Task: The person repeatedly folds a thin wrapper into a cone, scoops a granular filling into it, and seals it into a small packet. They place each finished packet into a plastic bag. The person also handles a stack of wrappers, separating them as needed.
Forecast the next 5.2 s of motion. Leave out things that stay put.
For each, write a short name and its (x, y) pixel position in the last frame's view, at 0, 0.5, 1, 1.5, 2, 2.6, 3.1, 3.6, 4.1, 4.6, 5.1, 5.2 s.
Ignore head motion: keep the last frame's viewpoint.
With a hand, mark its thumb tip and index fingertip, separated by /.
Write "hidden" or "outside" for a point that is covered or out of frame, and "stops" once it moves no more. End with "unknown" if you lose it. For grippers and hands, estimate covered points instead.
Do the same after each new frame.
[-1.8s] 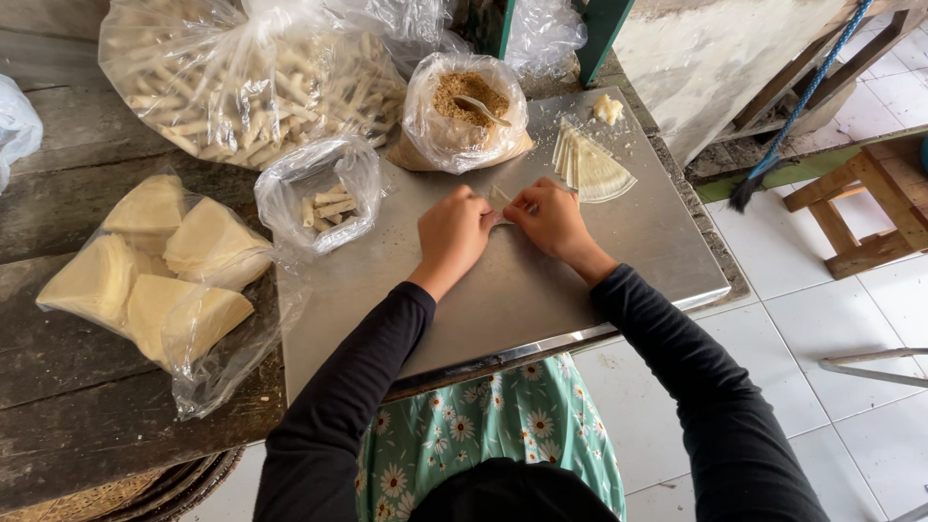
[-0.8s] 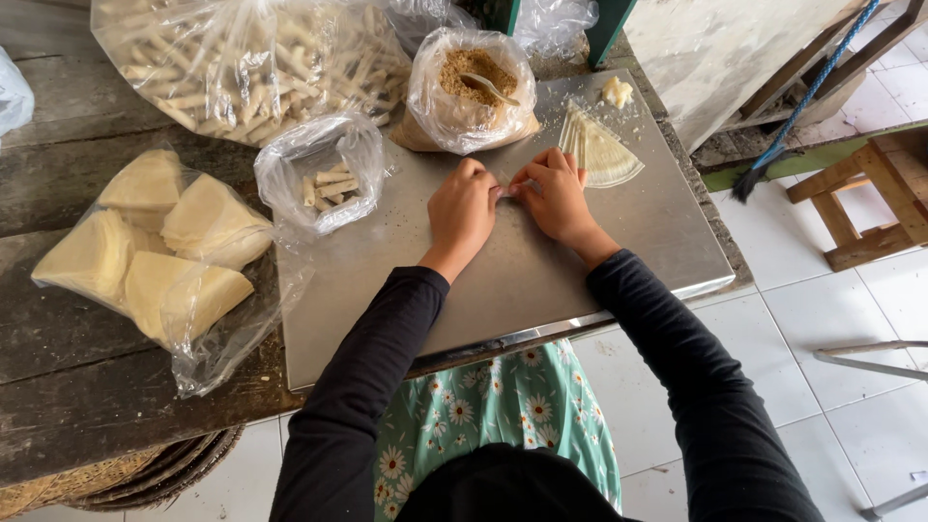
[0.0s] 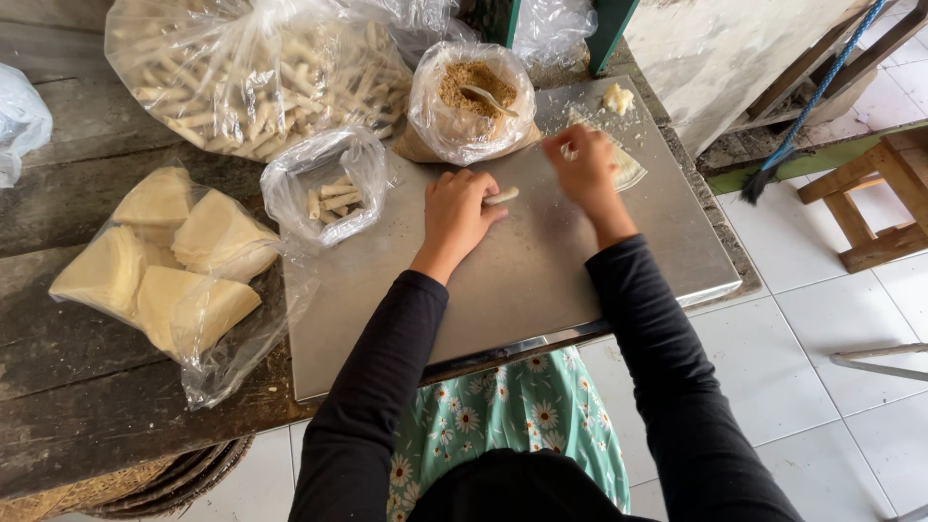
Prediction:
small plastic spoon: (487, 99) (487, 99) (487, 99) (487, 99) (487, 99) (485, 86) (502, 76) (555, 105) (542, 202) (554, 213) (486, 96) (486, 98)
thin pastry wrapper: (497, 197) (330, 171) hidden hidden hidden hidden hidden hidden hidden hidden hidden hidden
thin pastry wrapper: hidden (612, 168) (615, 147) (608, 134) (542, 148) (524, 200) stops
left hand: (503, 201)/(488, 195) (322, 167)/(311, 184) (596, 186)/(600, 163) (561, 178)/(561, 163) (486, 185)/(488, 194) (506, 213)/(490, 210) (500, 208)/(492, 196) (494, 213)/(489, 201) (493, 213)/(490, 199) (496, 213)/(491, 198) (500, 201)/(493, 200) (497, 200)/(494, 199)
right hand: (547, 147)/(557, 148) (605, 202)/(607, 181) (637, 130)/(640, 125) (632, 96)/(628, 95) (544, 144)/(541, 145) (492, 81)/(493, 72) (521, 48)/(509, 58) (604, 88)/(586, 95) (565, 197)/(559, 195) (576, 232)/(570, 223) (508, 99)/(506, 81) (502, 115)/(506, 88)

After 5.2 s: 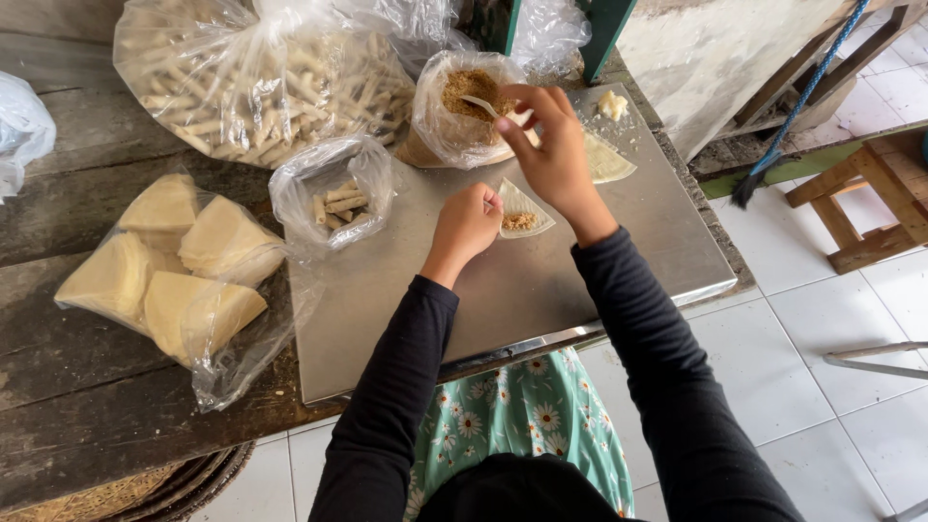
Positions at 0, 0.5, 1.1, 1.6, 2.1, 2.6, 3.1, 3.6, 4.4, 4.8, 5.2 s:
thin pastry wrapper: (521, 213) (522, 213) (514, 206) (514, 205) (514, 203) (511, 204) (514, 196) (516, 243) (481, 196) (312, 186) (309, 208)
left hand: (496, 206)/(494, 205) (510, 218)/(501, 201) (507, 213)/(501, 208) (509, 218)/(503, 214) (512, 212)/(502, 210) (510, 210)/(500, 206) (506, 202)/(499, 201) (505, 249)/(497, 247) (489, 194)/(468, 200) (318, 185)/(290, 195) (560, 189)/(564, 176)
right hand: (503, 124)/(508, 98) (548, 220)/(556, 216) (521, 225)/(517, 212) (520, 236)/(513, 218) (525, 215)/(525, 209) (520, 213)/(522, 207) (520, 207)/(523, 197) (524, 243)/(530, 237) (581, 170)/(594, 156) (585, 186)/(586, 165) (589, 178)/(589, 168)

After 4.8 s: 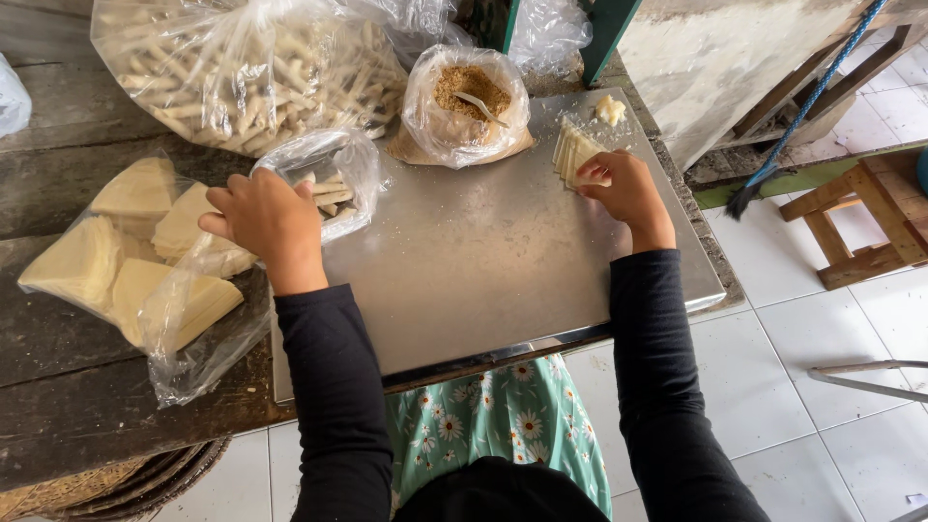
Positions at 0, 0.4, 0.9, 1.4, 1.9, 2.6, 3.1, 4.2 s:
small plastic spoon: (478, 106) (478, 106) (478, 106) (478, 106) (478, 106) (468, 77) (465, 84) (508, 97)
thin pastry wrapper: (304, 184) (300, 205) stops
thin pastry wrapper: (592, 162) (588, 159) (589, 164) (583, 160) (475, 235) (476, 240) stops
left hand: (307, 186)/(278, 195) (554, 196)/(559, 183) (559, 200)/(566, 195) (520, 205)/(531, 191) (451, 228)/(439, 232) (459, 243)/(450, 236) (460, 245)/(445, 229) (455, 249)/(448, 228)
right hand: (581, 193)/(583, 172) (585, 185)/(586, 175) (597, 180)/(597, 173) (585, 152)/(585, 151) (476, 248)/(472, 234) (480, 69)/(476, 63) (482, 69)/(478, 67) (560, 82)/(543, 86)

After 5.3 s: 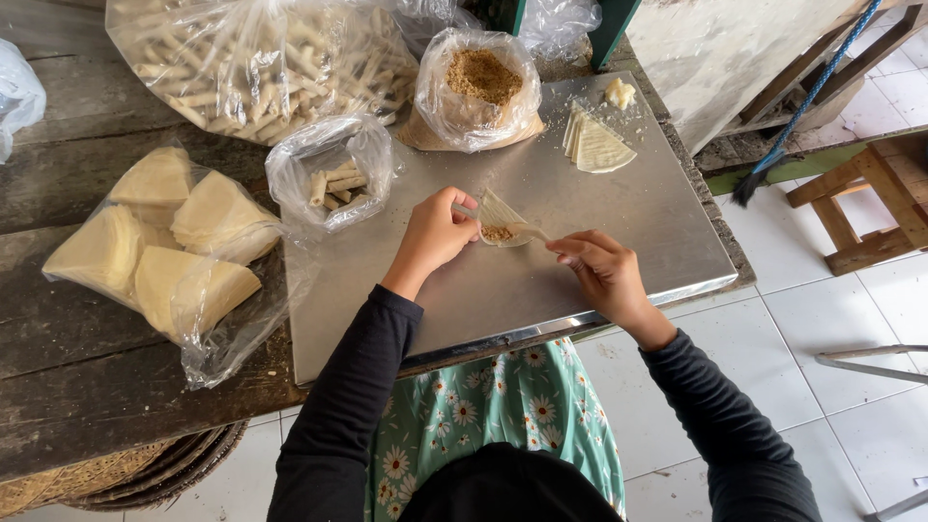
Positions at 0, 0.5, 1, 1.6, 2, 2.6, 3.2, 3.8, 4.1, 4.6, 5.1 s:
small plastic spoon: (531, 232) (497, 83) stops
left hand: (474, 224)/(470, 207) (477, 230)/(474, 210) (488, 231)/(478, 214) (487, 232)/(481, 229) (485, 233)/(477, 229) (485, 235)/(479, 227) (489, 224)/(478, 218) (489, 221)/(475, 216) (492, 229)/(482, 224) (488, 219)/(481, 216) (487, 211)/(481, 211)
right hand: (566, 253)/(555, 246) (516, 91)/(516, 67) (527, 232)/(535, 225) (527, 234)/(537, 232) (510, 232)/(517, 222) (496, 247)/(490, 230) (491, 220)/(499, 212) (493, 219)/(504, 213) (499, 230)/(501, 220) (500, 220)/(502, 213) (501, 210)/(500, 203)

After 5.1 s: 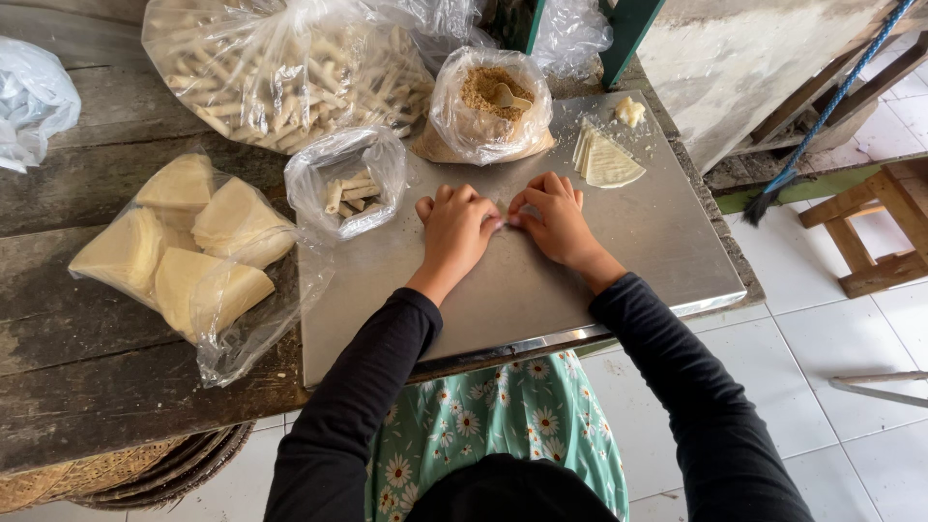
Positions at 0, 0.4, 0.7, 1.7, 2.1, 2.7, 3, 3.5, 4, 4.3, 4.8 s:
small plastic spoon: (510, 99) (510, 99) (510, 99) (510, 99) (510, 99) (498, 90) (497, 77) (514, 74) (550, 120) (529, 204) (526, 232)
thin pastry wrapper: (503, 216) (494, 208) (493, 193) hidden hidden hidden hidden hidden hidden hidden hidden
thin pastry wrapper: hidden hidden hidden (622, 140) (526, 180) (507, 215) stops
left hand: (499, 220)/(493, 220) (488, 200)/(485, 196) (487, 209)/(492, 195) (376, 148)/(348, 140) (466, 191)/(459, 190) (494, 237)/(475, 236) (486, 227)/(477, 228) (481, 224)/(477, 215) stops
right hand: (514, 220)/(513, 212) (528, 216)/(500, 204) (530, 205)/(499, 181) (650, 135)/(649, 133) (527, 199)/(522, 194) (504, 96)/(521, 70) (503, 63)/(506, 60) (556, 44)/(540, 57) (603, 102)/(586, 112) (568, 187)/(556, 192) (555, 260)/(544, 247)

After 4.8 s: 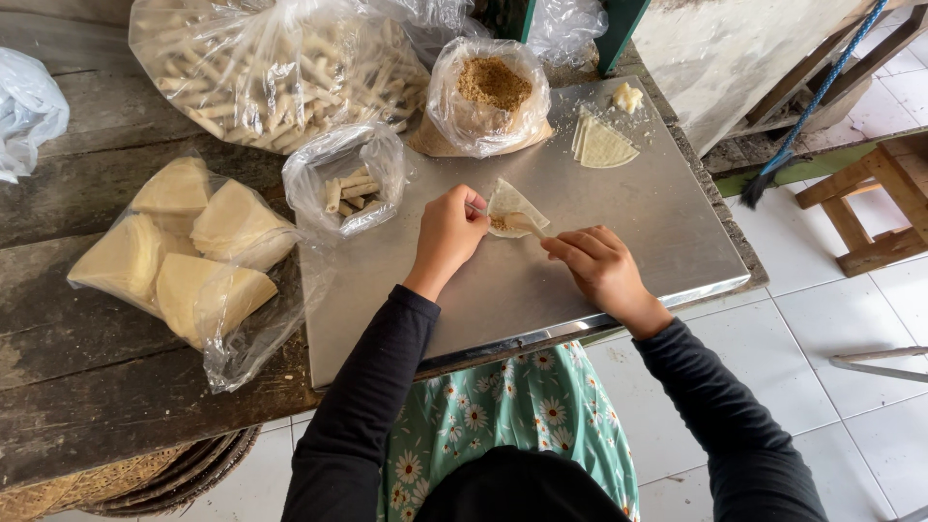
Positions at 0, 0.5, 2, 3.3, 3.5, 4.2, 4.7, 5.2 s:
small plastic spoon: (531, 226) (561, 196) (501, 95) stops
left hand: (486, 218)/(480, 207) (490, 214)/(482, 208) (503, 216)/(496, 209) (506, 225)/(491, 219) (501, 208)/(488, 211) stops
right hand: (561, 254)/(549, 241) (590, 210)/(584, 204) (520, 227)/(514, 216) (513, 219)/(518, 210) (511, 206)/(520, 205) stops

